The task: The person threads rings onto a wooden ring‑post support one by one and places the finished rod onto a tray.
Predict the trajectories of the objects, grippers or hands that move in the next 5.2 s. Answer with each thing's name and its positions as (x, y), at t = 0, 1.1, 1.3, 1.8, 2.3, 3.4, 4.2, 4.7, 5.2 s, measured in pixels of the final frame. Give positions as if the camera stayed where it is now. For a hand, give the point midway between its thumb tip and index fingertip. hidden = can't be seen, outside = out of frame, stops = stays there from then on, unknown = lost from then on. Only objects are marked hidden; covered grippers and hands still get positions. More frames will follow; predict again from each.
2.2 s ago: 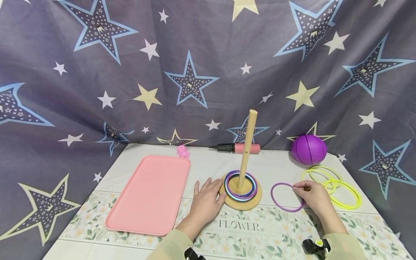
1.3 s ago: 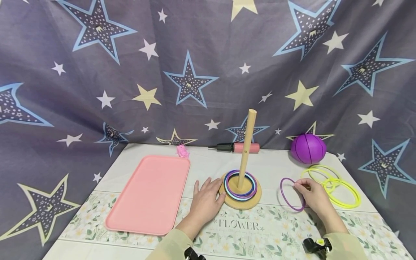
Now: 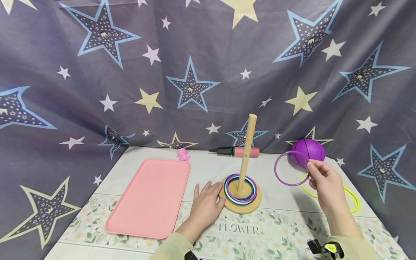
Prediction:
purple ring: (292, 168) (288, 131) (281, 126) (263, 123) (253, 130) (247, 153) (246, 166) (243, 176) (242, 183)
right hand: (301, 161) (301, 130) (295, 125) (278, 122) (268, 128) (260, 150) (255, 163) (251, 170) (249, 176)

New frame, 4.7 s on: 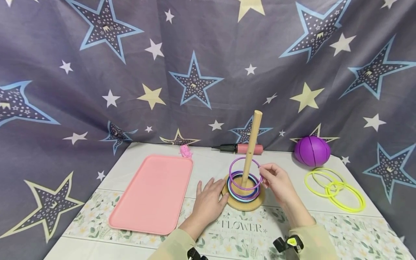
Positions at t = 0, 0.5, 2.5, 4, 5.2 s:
purple ring: (246, 173) (245, 181) (246, 185) stops
right hand: (255, 168) (252, 174) (252, 179) (291, 170) (339, 178)

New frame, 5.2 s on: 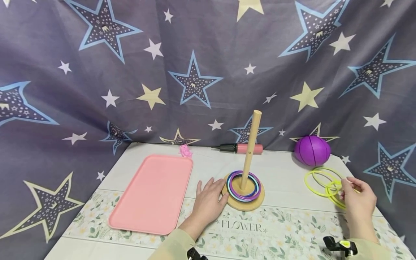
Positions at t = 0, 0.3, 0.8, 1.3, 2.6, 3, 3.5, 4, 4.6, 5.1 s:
bright yellow ring: (320, 183) (320, 183) (320, 183) (318, 184) (322, 180) (321, 173) (318, 166) (315, 162) (312, 157) (308, 147)
right hand: (339, 178) (343, 179) (337, 182) (331, 186) (333, 176) (330, 170) (328, 163) (327, 159) (323, 155) (319, 146)

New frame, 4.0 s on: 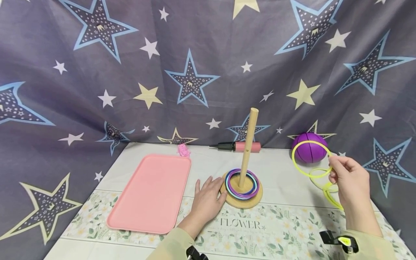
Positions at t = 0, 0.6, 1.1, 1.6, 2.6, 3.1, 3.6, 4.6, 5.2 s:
bright yellow ring: (312, 159) (308, 154) (304, 145) (295, 137) (263, 123) (255, 126) (251, 135) (251, 154) (248, 163)
right hand: (323, 156) (320, 152) (316, 143) (307, 133) (277, 118) (268, 122) (263, 131) (260, 150) (256, 158)

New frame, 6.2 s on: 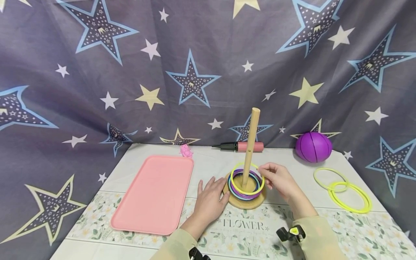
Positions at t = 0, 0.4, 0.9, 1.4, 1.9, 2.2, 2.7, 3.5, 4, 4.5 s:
right hand: (254, 170) (253, 172) (252, 173) (252, 175) (252, 173) (256, 171) (270, 169) (303, 170) (327, 172) (334, 175)

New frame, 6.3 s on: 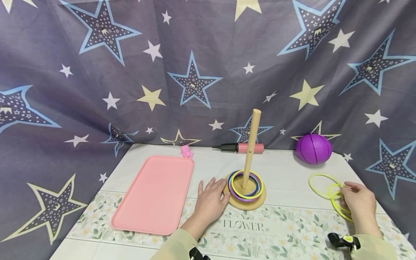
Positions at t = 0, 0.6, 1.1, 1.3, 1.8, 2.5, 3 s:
pale yellow-green ring: (326, 186) (324, 186) (313, 184) (310, 181) (305, 170) (299, 152) (297, 138)
right hand: (341, 185) (336, 179) (321, 176) (318, 173) (312, 162) (309, 146) (309, 133)

